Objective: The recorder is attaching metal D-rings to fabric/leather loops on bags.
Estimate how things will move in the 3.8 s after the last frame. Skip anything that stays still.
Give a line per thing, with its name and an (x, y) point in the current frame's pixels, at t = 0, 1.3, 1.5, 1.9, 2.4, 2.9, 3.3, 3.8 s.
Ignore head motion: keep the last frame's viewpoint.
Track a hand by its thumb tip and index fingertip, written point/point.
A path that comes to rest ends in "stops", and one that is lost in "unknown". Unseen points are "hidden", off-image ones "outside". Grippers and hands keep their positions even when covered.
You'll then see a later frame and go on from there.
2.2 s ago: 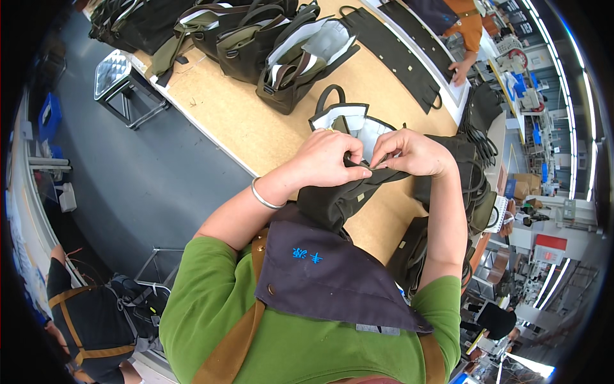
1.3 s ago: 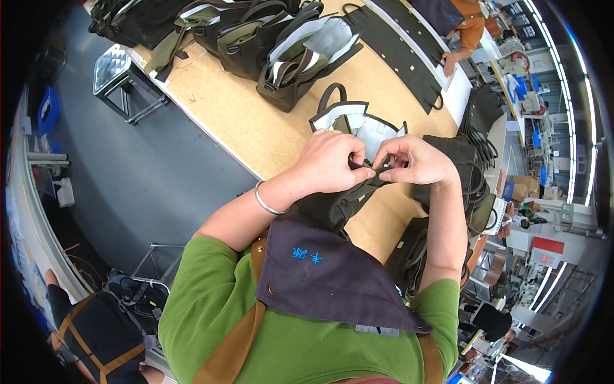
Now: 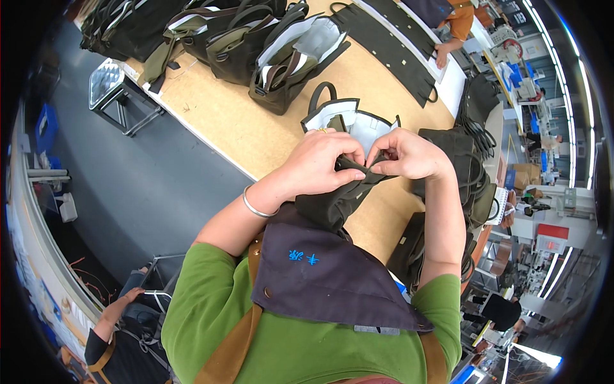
left hand: (358, 178)/(357, 163) (365, 172)/(363, 160) (366, 171)/(362, 158) (365, 166)/(359, 155) (367, 160)/(358, 158) (365, 161)/(356, 159) (363, 162)/(355, 159) (370, 168)/(364, 162)
right hand: (375, 173)/(369, 168) (376, 166)/(374, 150) (381, 153)/(372, 149) (375, 152)/(372, 150) (376, 153)/(372, 152) (377, 155)/(372, 152) (371, 160)/(372, 155) (377, 161)/(377, 156)

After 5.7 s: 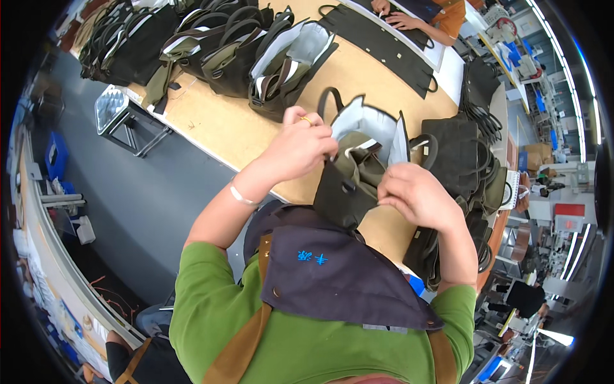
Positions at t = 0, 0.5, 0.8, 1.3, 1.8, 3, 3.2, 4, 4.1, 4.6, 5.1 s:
dark olive tote bag with pale lining: (359, 165) (337, 150) (338, 142) (338, 142) (339, 141) (352, 165) (353, 165) (356, 165) stops
left hand: (320, 160)/(330, 154) (336, 182)/(348, 168) (336, 167)/(347, 168) (324, 165)/(335, 159) (322, 175)/(326, 172) (344, 155)/(346, 141) (347, 156)/(345, 142) (347, 155)/(343, 144) (348, 155)/(344, 144) (350, 157)/(348, 144) (351, 159)/(347, 145)
right hand: (385, 203)/(386, 195) (383, 190)/(379, 188) (392, 178)/(387, 173) (354, 177)/(353, 174) (341, 177)/(344, 173) (364, 154)/(366, 155) (368, 157)/(364, 154) (369, 160)/(363, 157) (369, 160)/(364, 157) (372, 163)/(366, 161) (374, 165)/(367, 164)

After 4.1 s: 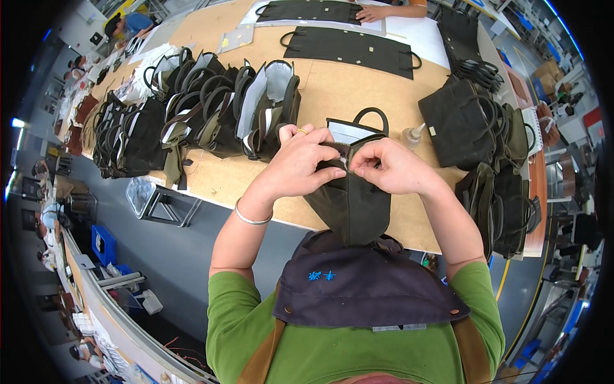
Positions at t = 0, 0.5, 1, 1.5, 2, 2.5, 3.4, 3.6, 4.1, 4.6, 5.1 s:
left hand: (339, 177)/(333, 168) (340, 178)/(335, 166) (342, 179)/(334, 168) (342, 180)/(336, 168) (347, 171)/(342, 164) (352, 165)/(344, 162) (351, 163)/(341, 163) (350, 165)/(340, 165) (349, 165)/(348, 155) (354, 164)/(350, 157) (353, 162)/(349, 159)
right hand: (360, 173)/(356, 172) (363, 176)/(358, 175) (365, 176)/(359, 177) (357, 185)/(363, 183) (363, 183)/(372, 181) (365, 166)/(377, 172) (362, 171)/(366, 172) (361, 173)/(366, 173) (360, 175)/(365, 176) (365, 171)/(369, 173) (366, 173)/(371, 176)

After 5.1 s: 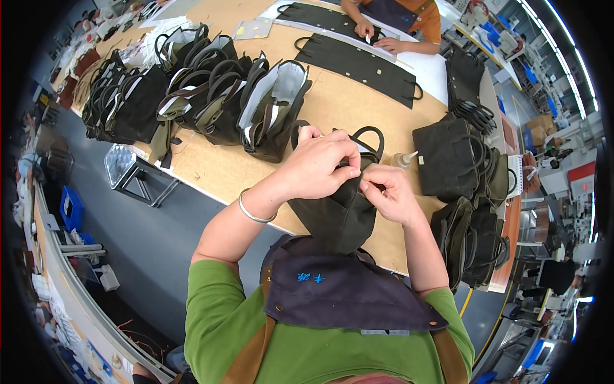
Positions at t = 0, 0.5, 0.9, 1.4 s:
right hand: (361, 186)/(365, 190) (356, 188)/(360, 190) (345, 197)/(353, 194) (345, 196)/(352, 194)

